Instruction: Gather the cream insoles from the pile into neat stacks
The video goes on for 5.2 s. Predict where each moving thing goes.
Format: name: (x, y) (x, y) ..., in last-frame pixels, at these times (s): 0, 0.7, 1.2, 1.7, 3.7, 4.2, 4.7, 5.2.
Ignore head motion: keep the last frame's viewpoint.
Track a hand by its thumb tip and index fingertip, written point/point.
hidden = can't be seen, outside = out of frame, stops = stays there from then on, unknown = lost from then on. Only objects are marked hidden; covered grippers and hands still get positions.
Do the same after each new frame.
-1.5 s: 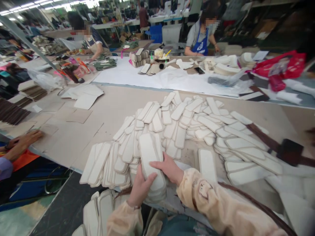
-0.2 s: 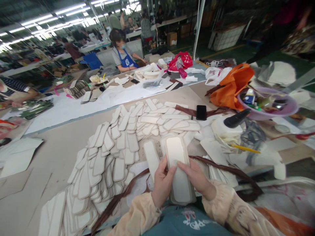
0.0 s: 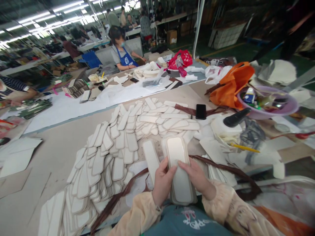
stack of cream insoles: (179, 169) (185, 172) (195, 153) (191, 154) (155, 166) stops
left hand: (176, 167)/(173, 157) (177, 158)/(175, 158) (151, 162)/(149, 158) (176, 174)/(168, 160) (143, 159)/(143, 157) (129, 188)/(130, 186) unknown
right hand: (179, 162)/(176, 157) (183, 163)/(180, 158) (196, 164)/(198, 157) (191, 165)/(196, 158) (153, 164)/(156, 157) (157, 166)/(158, 157) (156, 165)/(158, 158) (154, 166)/(156, 158)

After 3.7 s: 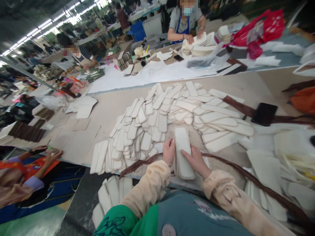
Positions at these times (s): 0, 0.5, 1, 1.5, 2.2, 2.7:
few cream insoles: hidden hidden hidden (157, 130) (153, 119) hidden
left hand: (173, 142)/(172, 140) (153, 159)/(154, 159) unknown

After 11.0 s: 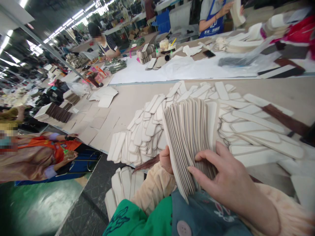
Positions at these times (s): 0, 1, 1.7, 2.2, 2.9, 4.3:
stack of cream insoles: (190, 141) (188, 139) (187, 141) (184, 142) (179, 149) (181, 156)
left hand: (168, 146)/(180, 146) (166, 146)/(179, 144) (167, 146)/(181, 145) (165, 149)/(181, 146) (162, 154)/(176, 151) (183, 153)/(180, 147)
right hand: (194, 167)/(198, 162) (196, 166)/(188, 161) (187, 172)/(188, 162) (191, 171)/(188, 156) (189, 174)/(188, 143) (190, 165)/(190, 147)

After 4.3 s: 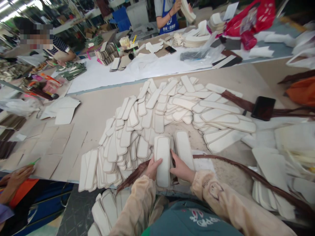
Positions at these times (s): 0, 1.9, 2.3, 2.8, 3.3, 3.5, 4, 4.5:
stack of cream insoles: (162, 161) (189, 170) (189, 170) (189, 170) (189, 170) (189, 170) (189, 170) (166, 160)
small bunch of cream insoles: (222, 140) (225, 135) (231, 136) (260, 158) (244, 165) (238, 158) (217, 175) hidden
few cream insoles: hidden (218, 112) (216, 114) (223, 120) hidden hidden hidden hidden
left hand: (162, 159)/(160, 151) (214, 116)/(206, 111) (210, 121)/(206, 114) (215, 121)/(214, 121) (231, 171)/(222, 171) (227, 182)/(217, 174) (208, 170)/(199, 156) (161, 160)/(159, 152)
right hand: (172, 169)/(169, 149) (224, 135)/(224, 141) (230, 136)/(229, 139) (251, 157)/(244, 154) (237, 158)/(234, 154) (237, 166)/(240, 153) (213, 166)/(211, 158) (169, 165)/(168, 159)

